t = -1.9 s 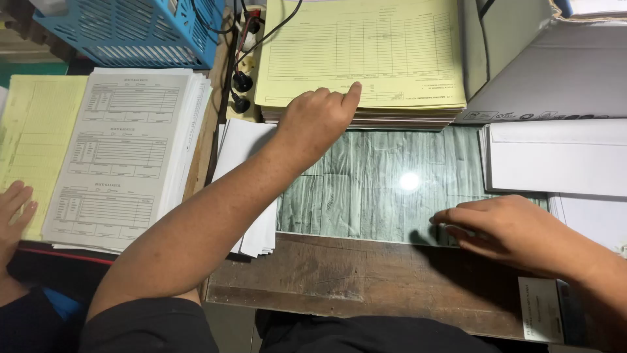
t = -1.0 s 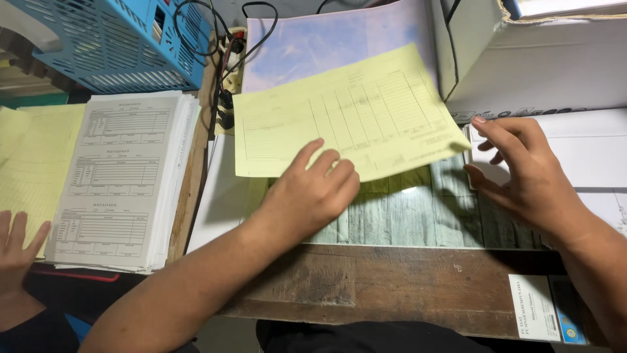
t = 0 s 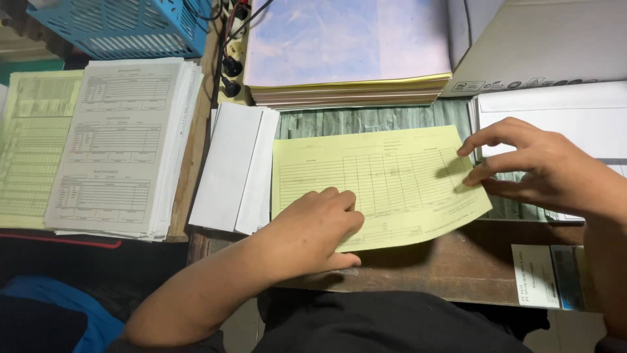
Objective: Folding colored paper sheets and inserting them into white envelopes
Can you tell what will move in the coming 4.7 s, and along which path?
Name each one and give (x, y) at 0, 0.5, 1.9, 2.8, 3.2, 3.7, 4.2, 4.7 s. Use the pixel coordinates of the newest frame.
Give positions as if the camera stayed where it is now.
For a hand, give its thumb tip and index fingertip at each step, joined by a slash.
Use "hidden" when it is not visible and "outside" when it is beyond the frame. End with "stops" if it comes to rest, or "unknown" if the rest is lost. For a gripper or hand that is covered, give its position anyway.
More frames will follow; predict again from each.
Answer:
yellow printed paper sheet: (374, 188) (387, 172) (373, 189) stops
left hand: (357, 265)/(343, 238) (376, 227)/(376, 179) (381, 219)/(390, 158) (369, 225)/(377, 162) (377, 223)/(377, 155) (381, 230)/(385, 159) (387, 232)/(387, 160) (385, 234)/(384, 162)
right hand: (486, 193)/(468, 185) (506, 180)/(451, 114) (404, 215)/(407, 171) (410, 222)/(402, 163) (415, 231)/(395, 179) (412, 231)/(393, 177) (410, 231)/(394, 186) (409, 214)/(409, 197)

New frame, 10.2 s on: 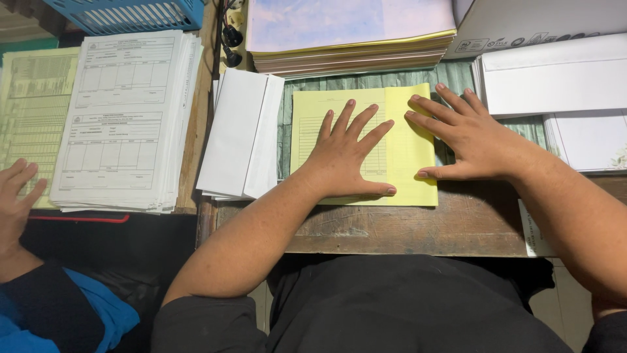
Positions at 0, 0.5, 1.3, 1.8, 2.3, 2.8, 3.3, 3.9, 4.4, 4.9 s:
yellow printed paper sheet: (373, 147) (373, 147) (375, 148) (374, 147) (373, 147) (377, 148) (376, 149) (375, 146) (402, 99) (389, 125)
left hand: (395, 193)/(392, 121) (394, 194)/(392, 122) (395, 204)/(389, 123) (395, 204)/(389, 122) (394, 203)/(390, 121) (395, 205)/(389, 124) (395, 204)/(389, 115) (395, 205)/(386, 100) (347, 134)/(287, 60) (302, 135)/(283, 57)
right hand: (421, 178)/(405, 114) (419, 178)/(404, 113) (404, 186)/(420, 124) (401, 150)/(422, 101) (422, 266)/(426, 199) (407, 142)/(406, 97) (401, 152)/(411, 93) (424, 153)/(452, 74) (456, 114)/(475, 99) (443, 142)/(432, 122)

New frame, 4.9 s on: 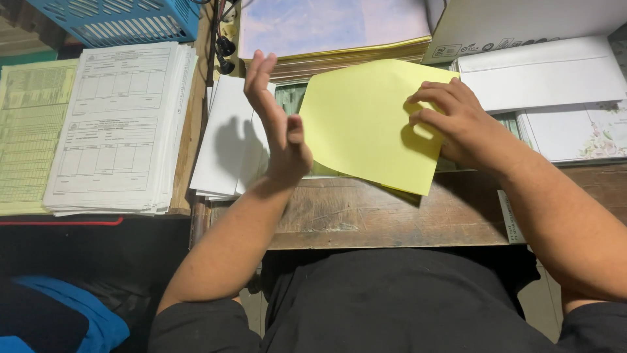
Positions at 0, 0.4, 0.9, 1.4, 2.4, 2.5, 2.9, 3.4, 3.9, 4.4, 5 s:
yellow printed paper sheet: (372, 126) (374, 139) (375, 143) (367, 143) (360, 148) stops
left hand: (287, 127)/(269, 60) (377, 150)/(374, 117) (381, 175)/(377, 130) (375, 166)/(367, 138) (356, 146)/(353, 97) (358, 151)/(361, 100) (365, 174)/(363, 124) (366, 172)/(364, 122) (372, 173)/(368, 122) (372, 172)/(368, 123) (372, 178)/(368, 123)
right hand: (423, 140)/(411, 120) (420, 155)/(407, 141) (425, 128)/(424, 82) (401, 147)/(396, 126) (382, 162)/(377, 143) (383, 161)/(377, 144) (385, 160)/(380, 127) (390, 170)/(388, 120) (396, 172)/(393, 121) stops

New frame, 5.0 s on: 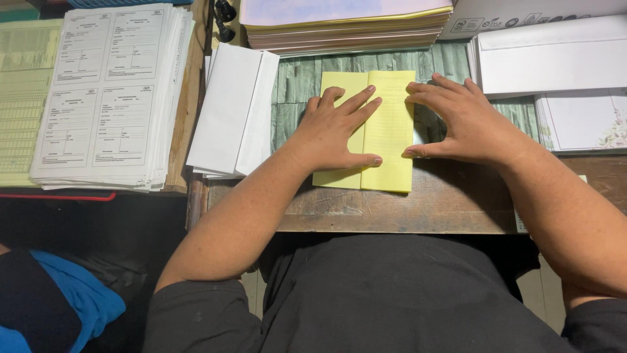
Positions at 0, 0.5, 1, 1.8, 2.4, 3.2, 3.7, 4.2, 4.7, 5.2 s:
yellow printed paper sheet: (365, 130) (368, 138) (368, 138) (368, 138) (368, 139) (368, 137) (373, 133) (440, 34) (378, 123) (389, 129)
left hand: (380, 161)/(378, 103) (381, 178)/(375, 107) (383, 179)/(374, 107) (380, 187)/(377, 102) (382, 189)/(374, 106) (384, 191)/(381, 89) (382, 194)/(389, 75) (356, 97)/(309, 25) (355, 99)/(341, 59) (368, 92)/(367, 90)
right hand: (405, 158)/(407, 99) (405, 165)/(405, 102) (405, 167)/(405, 103) (411, 187)/(399, 103) (388, 144)/(400, 85) (404, 131)/(402, 87) (405, 115)/(452, 23) (451, 73)/(454, 48) (419, 125)/(395, 116) (412, 129)/(407, 120)

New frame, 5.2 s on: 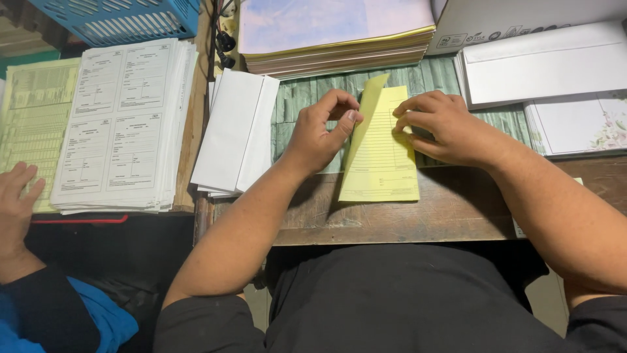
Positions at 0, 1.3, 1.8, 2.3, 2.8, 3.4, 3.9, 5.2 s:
left hand: (358, 111)/(357, 108) (382, 151)/(390, 127) (385, 152)/(393, 126) (386, 155)/(391, 127) (384, 159)/(388, 128) (386, 159)/(385, 126) (385, 160)/(383, 120) (390, 295)/(349, 234)
right hand: (406, 141)/(401, 133) (413, 170)/(404, 100) (414, 171)/(402, 101) (414, 171)/(397, 115) (402, 161)/(400, 118) (400, 162)/(402, 115) (400, 166)/(401, 114) (407, 167)/(400, 120)

